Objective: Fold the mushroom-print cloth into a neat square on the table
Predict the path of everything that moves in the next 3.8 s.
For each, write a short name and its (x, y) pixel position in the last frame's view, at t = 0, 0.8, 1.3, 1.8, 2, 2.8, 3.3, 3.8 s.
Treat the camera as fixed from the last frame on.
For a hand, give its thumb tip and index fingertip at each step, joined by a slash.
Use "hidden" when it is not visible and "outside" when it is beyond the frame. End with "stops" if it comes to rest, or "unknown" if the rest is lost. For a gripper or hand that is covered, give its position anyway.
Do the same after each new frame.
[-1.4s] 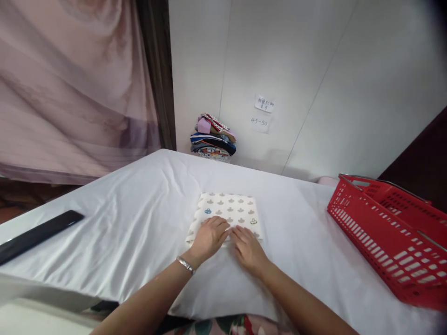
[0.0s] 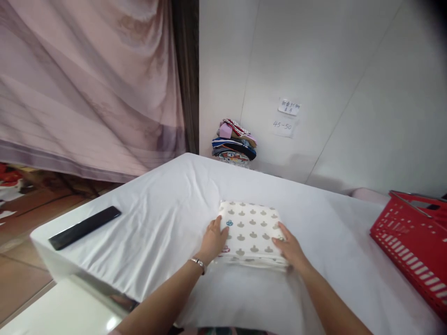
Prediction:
folded white mushroom-print cloth: (251, 233) (263, 236) (262, 236) (266, 235) (267, 236) (248, 231) (240, 230) (241, 227)
left hand: (227, 230)/(222, 218) (229, 216)/(230, 205) (227, 210)/(231, 208) (233, 224)/(229, 222) (235, 231)/(232, 224) (223, 216)/(217, 209) (222, 213)/(215, 206) (266, 269)/(266, 242)
right hand: (277, 236)/(280, 222) (262, 213)/(262, 203) (265, 218)/(266, 208) (252, 220)/(251, 209) (238, 235)/(237, 223) (276, 239)/(277, 232) (268, 239)/(276, 227) (270, 244)/(266, 248)

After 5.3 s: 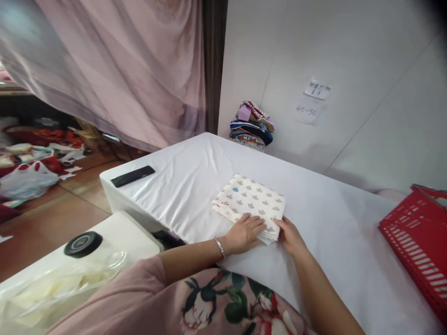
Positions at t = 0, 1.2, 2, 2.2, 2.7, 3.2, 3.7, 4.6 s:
folded white mushroom-print cloth: (251, 206) (250, 203) (251, 207) (253, 207) stops
left hand: (261, 242)/(268, 226) (213, 205)/(215, 201) (226, 191)/(222, 185) (229, 197)/(225, 190) (237, 199)/(228, 193) (237, 200)/(228, 193) (240, 206)/(227, 196) (216, 218)/(228, 204)
right hand: (273, 219)/(273, 211) (261, 234)/(255, 228) (279, 209)/(288, 204) (275, 206)/(288, 197) (259, 188)/(261, 177) (271, 190)/(275, 183) (279, 198)/(284, 194) (298, 242)/(298, 222)

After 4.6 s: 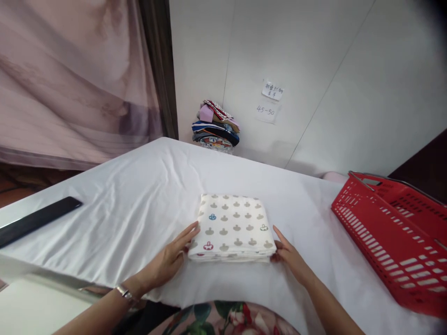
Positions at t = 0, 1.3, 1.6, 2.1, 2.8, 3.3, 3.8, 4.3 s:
folded white mushroom-print cloth: (232, 226) (229, 225) (229, 225) (229, 220) (230, 235) (237, 169) (226, 201) (226, 201)
left hand: (185, 252)/(199, 231) (209, 195)/(209, 199) (214, 192)/(210, 196) (202, 206)/(201, 197) (192, 219)/(193, 205) (201, 172)/(202, 159) (192, 220)/(201, 214) (212, 215)/(215, 211)
right hand: (277, 250)/(274, 227) (257, 199)/(252, 205) (253, 199)/(253, 198) (268, 203)/(271, 184) (281, 221)/(285, 190) (268, 185)/(274, 166) (255, 221)/(249, 216) (246, 217)/(241, 212)

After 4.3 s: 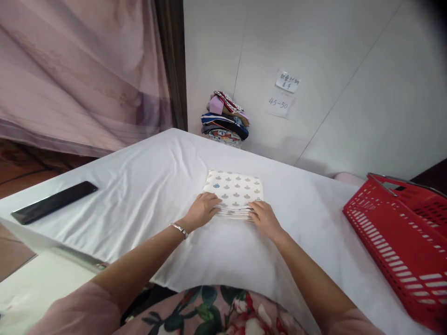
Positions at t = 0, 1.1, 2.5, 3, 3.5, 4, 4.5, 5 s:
left hand: (219, 208)/(222, 203) (220, 211)/(222, 209) (221, 213)/(223, 211) (218, 214)/(218, 212) (214, 212)/(217, 210) (213, 213)/(215, 209) (210, 209)/(213, 207) (201, 213)/(201, 207)
right hand: (252, 212)/(247, 207) (253, 216)/(249, 215) (260, 213)/(252, 210) (260, 217)/(252, 215) (243, 215)/(239, 214) (239, 214)/(236, 214) (233, 214)/(229, 212) (219, 213)/(217, 213)

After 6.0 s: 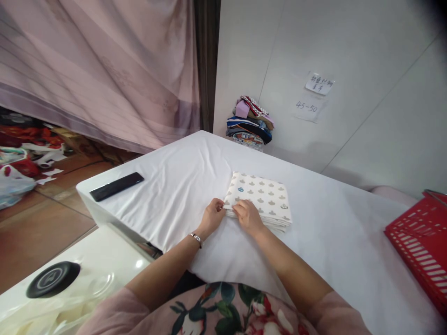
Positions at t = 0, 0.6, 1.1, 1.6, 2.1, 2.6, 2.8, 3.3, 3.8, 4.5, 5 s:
folded white mushroom-print cloth: (259, 199) (257, 199) (254, 198) (253, 198) (254, 199) (253, 200) (253, 200) (253, 197) (255, 197) (268, 212) (271, 212)
left hand: (223, 210)/(224, 206) (225, 204)/(223, 200) (226, 203)/(225, 194) (231, 196)/(228, 188) (248, 196)/(245, 184) (254, 186)/(249, 175) (253, 186)/(248, 176) (253, 185)/(249, 175) (247, 197)/(247, 188) (254, 225)/(248, 216) (242, 213)/(239, 208)
right hand: (235, 209)/(232, 210) (249, 210)/(242, 210) (277, 209)/(277, 200) (277, 204)/(283, 199) (265, 193)/(272, 184) (265, 194)/(271, 186) (262, 187)/(270, 179) (260, 187)/(267, 180) (267, 204)/(268, 195) (301, 209)/(303, 198) (258, 223)/(257, 210)

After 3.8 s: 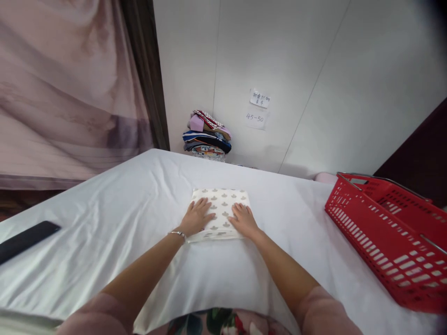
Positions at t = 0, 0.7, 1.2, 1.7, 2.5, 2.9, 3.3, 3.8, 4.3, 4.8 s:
folded white mushroom-print cloth: (220, 213) (234, 225) (236, 224) (236, 222) (232, 221) (230, 218) (230, 217) (230, 217) (230, 217) (231, 224)
left hand: (211, 215)/(210, 205) (220, 244)/(215, 236) (207, 235)/(204, 229) (194, 214)/(199, 209) (220, 222)/(222, 211) (240, 239)/(240, 225) (241, 242)/(242, 228) (245, 238)/(244, 224) (241, 245)/(248, 227) (241, 241)/(242, 224)
right hand: (232, 217)/(233, 207) (264, 212)/(264, 201) (225, 240)/(223, 226) (220, 264)/(216, 240) (219, 273)/(218, 245) (277, 213)/(273, 211) (265, 211)/(266, 215) (265, 212)/(266, 217) (262, 214)/(266, 218) (258, 215)/(260, 219)

